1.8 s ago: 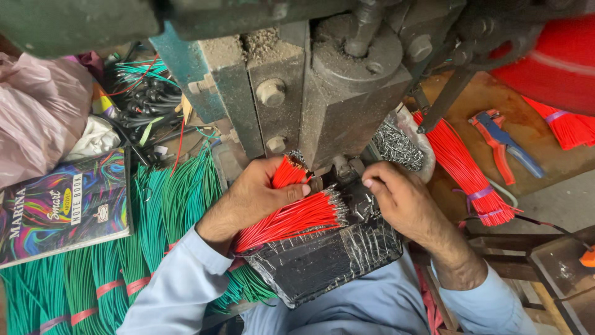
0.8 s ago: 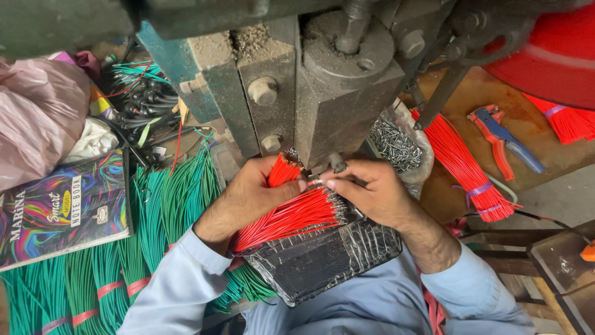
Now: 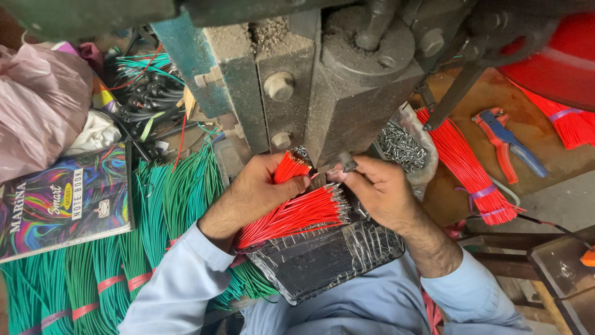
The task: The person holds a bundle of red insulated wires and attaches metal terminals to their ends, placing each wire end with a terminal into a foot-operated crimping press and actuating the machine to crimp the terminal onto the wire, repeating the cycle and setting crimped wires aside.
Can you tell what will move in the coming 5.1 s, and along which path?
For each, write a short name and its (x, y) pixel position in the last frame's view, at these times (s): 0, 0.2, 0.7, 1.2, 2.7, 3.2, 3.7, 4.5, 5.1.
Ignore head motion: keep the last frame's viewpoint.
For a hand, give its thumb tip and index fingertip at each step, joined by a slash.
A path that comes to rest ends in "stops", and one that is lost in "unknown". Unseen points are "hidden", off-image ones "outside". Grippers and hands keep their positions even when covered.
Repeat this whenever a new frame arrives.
right hand: (344, 176)/(337, 170) (334, 173)/(336, 172) (335, 180)/(331, 177) (369, 194)/(372, 190) (371, 191)/(369, 184) (336, 173)/(336, 173) (336, 184)/(330, 179) (341, 175)/(337, 171) (329, 176)/(331, 176)

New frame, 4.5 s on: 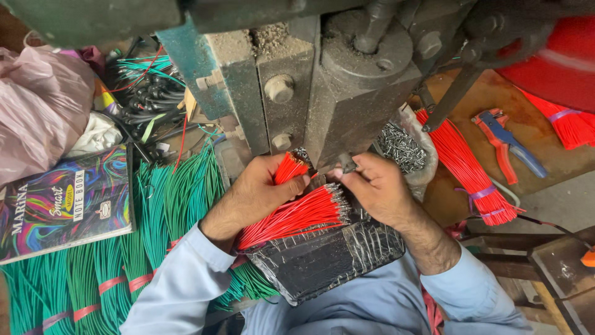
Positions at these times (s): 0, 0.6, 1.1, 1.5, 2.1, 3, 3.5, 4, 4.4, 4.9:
left hand: (306, 182)/(304, 184) (305, 181)/(305, 181) (312, 198)/(309, 189) (308, 184)/(306, 185) (305, 181)/(303, 185) (307, 188)/(309, 183) (306, 181)/(307, 181) (308, 191)/(308, 185) (308, 185)/(308, 184) (309, 183)/(308, 186)
right hand: (341, 176)/(338, 172) (329, 177)/(331, 177) (371, 206)/(367, 200) (366, 182)/(362, 173) (332, 176)/(337, 176) (364, 184)/(360, 182) (332, 176)/(336, 175) (343, 191)/(337, 184) (360, 218)/(361, 208) (364, 171)/(357, 165)

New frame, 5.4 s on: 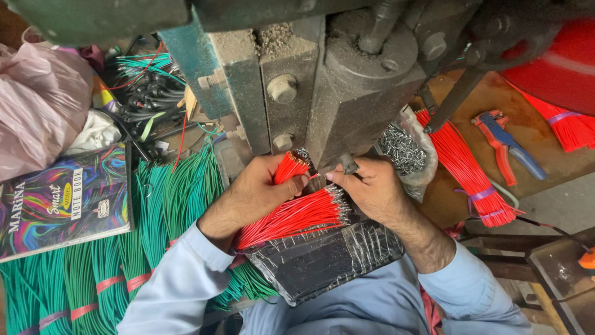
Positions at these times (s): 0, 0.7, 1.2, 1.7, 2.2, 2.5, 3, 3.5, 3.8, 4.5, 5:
left hand: (304, 183)/(305, 184) (306, 188)/(308, 185) (305, 184)/(305, 183) (303, 182)/(302, 187) (302, 181)/(302, 183) (310, 195)/(309, 186) (304, 185)/(304, 186) stops
right hand: (332, 177)/(336, 178) (342, 170)/(347, 164) (336, 177)/(334, 176) (336, 172)/(337, 171) (329, 176)/(331, 177) (362, 198)/(357, 191) (356, 179)/(353, 173) (331, 176)/(335, 177) (333, 173)/(330, 169) (362, 194)/(359, 188) (353, 171)/(348, 163)

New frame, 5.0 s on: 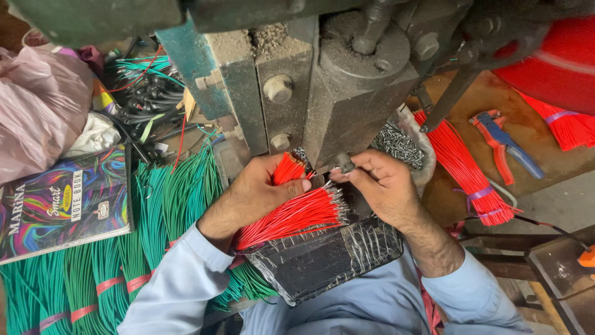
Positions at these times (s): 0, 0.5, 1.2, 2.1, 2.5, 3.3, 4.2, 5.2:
right hand: (352, 171)/(347, 163) (329, 176)/(333, 176) (375, 214)/(372, 205) (330, 178)/(333, 177) (330, 183)/(327, 179) (346, 176)/(343, 169) (352, 182)/(345, 175) (375, 204)/(370, 198)

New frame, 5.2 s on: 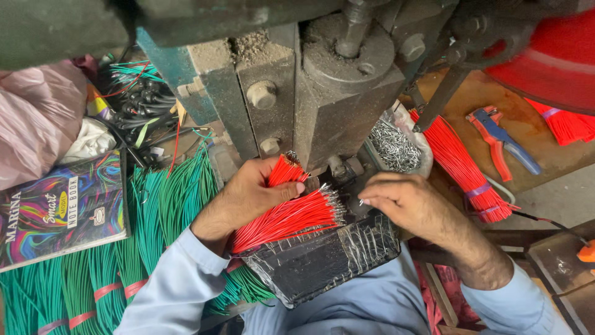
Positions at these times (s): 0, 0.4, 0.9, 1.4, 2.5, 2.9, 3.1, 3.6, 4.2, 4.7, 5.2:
right hand: (373, 203)/(368, 197) (364, 202)/(361, 197) (330, 179)/(328, 172) (327, 179)/(328, 177) (363, 194)/(365, 187) (332, 177)/(332, 175) (327, 178)/(331, 179) (338, 188)/(333, 183) (348, 177)/(344, 171) (326, 177)/(328, 177) (348, 194)/(341, 188)

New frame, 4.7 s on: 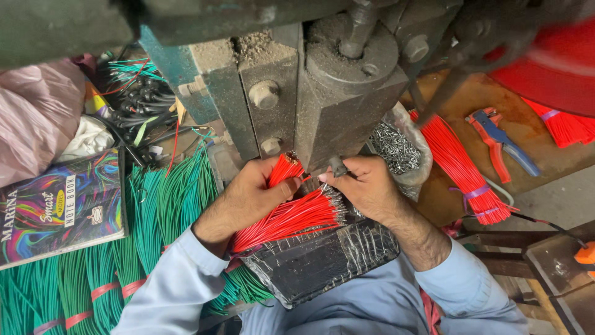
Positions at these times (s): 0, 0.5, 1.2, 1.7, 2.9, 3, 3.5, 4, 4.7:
left hand: (297, 184)/(299, 186) (305, 197)/(304, 188) (298, 186)/(301, 185) (296, 186)/(297, 188) (302, 187)/(303, 186) (302, 185)/(302, 185) (300, 183)/(302, 184) (296, 185)/(300, 184) (301, 188)/(303, 186)
right hand: (326, 177)/(328, 177) (347, 194)/(341, 188) (336, 176)/(331, 172) (327, 174)/(326, 173) (368, 194)/(365, 188) (368, 189)/(364, 185) (329, 176)/(333, 177) (325, 180)/(326, 178) (368, 184)/(366, 178)

